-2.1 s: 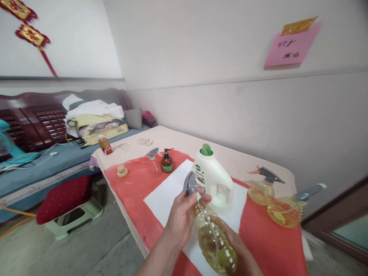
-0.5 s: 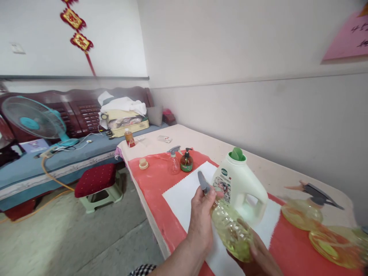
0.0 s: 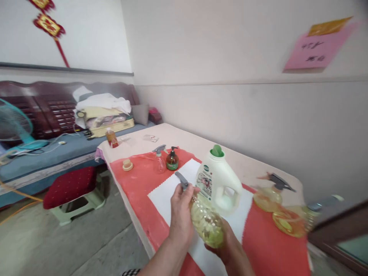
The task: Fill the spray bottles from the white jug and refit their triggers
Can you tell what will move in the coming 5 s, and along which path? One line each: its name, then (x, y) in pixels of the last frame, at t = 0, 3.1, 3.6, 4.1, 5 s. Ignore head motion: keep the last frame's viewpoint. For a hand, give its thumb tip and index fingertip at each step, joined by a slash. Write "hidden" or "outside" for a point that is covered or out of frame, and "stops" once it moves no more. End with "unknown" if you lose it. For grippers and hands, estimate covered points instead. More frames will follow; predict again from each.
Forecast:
yellow ribbed spray bottle: (206, 220) (259, 204) stops
pink spray bottle: (160, 163) (160, 163) (158, 164) (168, 176) (208, 223)
grey and pale green spray trigger with tube: (159, 150) (159, 150) (160, 150) (167, 156) (196, 180)
left hand: (192, 185)/(196, 189) (185, 179)/(192, 182) (181, 179)/(182, 175) (156, 170)/(164, 172) (204, 189)/(206, 187)

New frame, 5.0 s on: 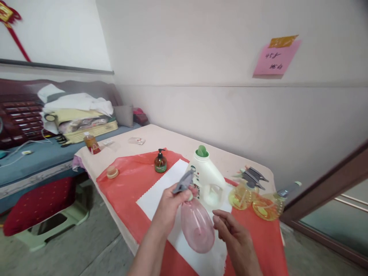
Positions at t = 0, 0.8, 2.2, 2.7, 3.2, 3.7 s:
pink spray bottle: (197, 225) (198, 223) (197, 236) (184, 251) (189, 234) (192, 227)
grey and pale green spray trigger with tube: (185, 183) (171, 178) (173, 181) (185, 204) (176, 186) (123, 179)
left hand: (192, 192)/(194, 189) (177, 181)/(183, 184) (179, 185)/(185, 188) (191, 214)/(202, 220) (190, 189)/(195, 198) (130, 176)/(132, 177)
right hand: (215, 216)/(212, 213) (218, 217)/(197, 215) (221, 210)/(196, 216) unknown

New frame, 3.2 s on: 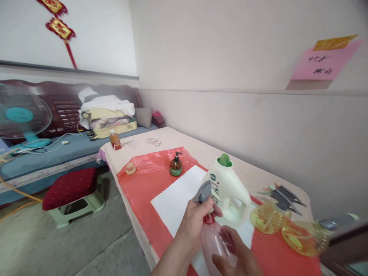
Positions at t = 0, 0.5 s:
pink spray bottle: (215, 249) (212, 240)
grey and pale green spray trigger with tube: (204, 193) (146, 177)
left hand: (212, 198)/(218, 209) (149, 175)/(152, 176)

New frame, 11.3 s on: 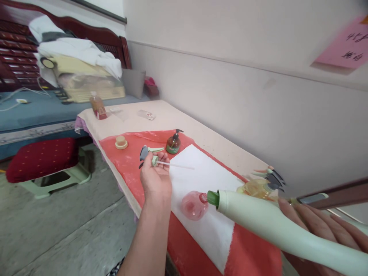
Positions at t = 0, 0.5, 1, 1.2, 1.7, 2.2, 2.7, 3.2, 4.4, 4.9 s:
pink spray bottle: (194, 205) (194, 205) (194, 205) (194, 205) (194, 205) (201, 205) (236, 210) (259, 219) (249, 214) (244, 218)
grey and pale green spray trigger with tube: (147, 155) (148, 155) (150, 154) (150, 154) (151, 154) (176, 152) (213, 160) (231, 175) (218, 171) (223, 171)
white jug with green spout: hidden hidden hidden (259, 164) (222, 161) stops
left hand: (152, 152)/(155, 154) (152, 152)/(156, 154) (154, 152)/(157, 154) (153, 152)/(157, 154) (156, 153)/(158, 153) (183, 152)/(183, 155) (217, 164)/(219, 168) (227, 177)/(226, 180) (210, 170)/(211, 174) (215, 172)/(215, 175)

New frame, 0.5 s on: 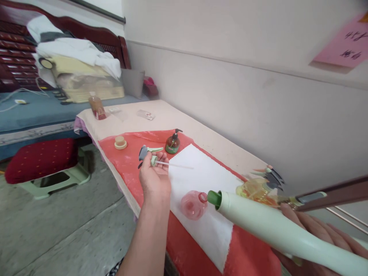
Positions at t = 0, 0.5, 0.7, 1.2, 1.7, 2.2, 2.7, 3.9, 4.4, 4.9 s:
pink spray bottle: (193, 205) (193, 205) (193, 205) (193, 205) (200, 205) (235, 209) (257, 218) (247, 213) (242, 217) (243, 219)
grey and pale green spray trigger with tube: (147, 155) (149, 154) (148, 154) (150, 154) (175, 152) (211, 160) (229, 174) (216, 171) (221, 170) (218, 171)
white jug with green spout: hidden hidden (258, 163) (222, 160) stops
left hand: (151, 152)/(154, 154) (152, 152)/(156, 154) (152, 152)/(155, 154) (155, 152)/(157, 153) (182, 152)/(182, 154) (216, 164)/(218, 168) (226, 176)/(224, 179) (209, 169)/(209, 173) (214, 171)/(213, 175) (212, 170)/(211, 174)

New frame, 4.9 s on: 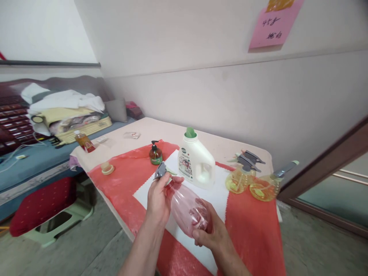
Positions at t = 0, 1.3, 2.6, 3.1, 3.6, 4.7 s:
pink spray bottle: (189, 210) (237, 213) (257, 205) stops
grey and pale green spray trigger with tube: (162, 172) (264, 197) (280, 190) stops
dark green pump bottle: (156, 156) (156, 156) (156, 156) (155, 157) (176, 176) (194, 221)
left hand: (169, 172)/(172, 176) (212, 218)/(204, 191) (177, 176)/(179, 177) (166, 172)/(168, 171) (148, 165)/(152, 167) (187, 188)/(189, 186)
right hand: (192, 229)/(197, 200) (245, 202)/(248, 197) (201, 206)/(209, 199) (152, 151)/(157, 147) (161, 178)/(166, 171) (208, 204)/(189, 209)

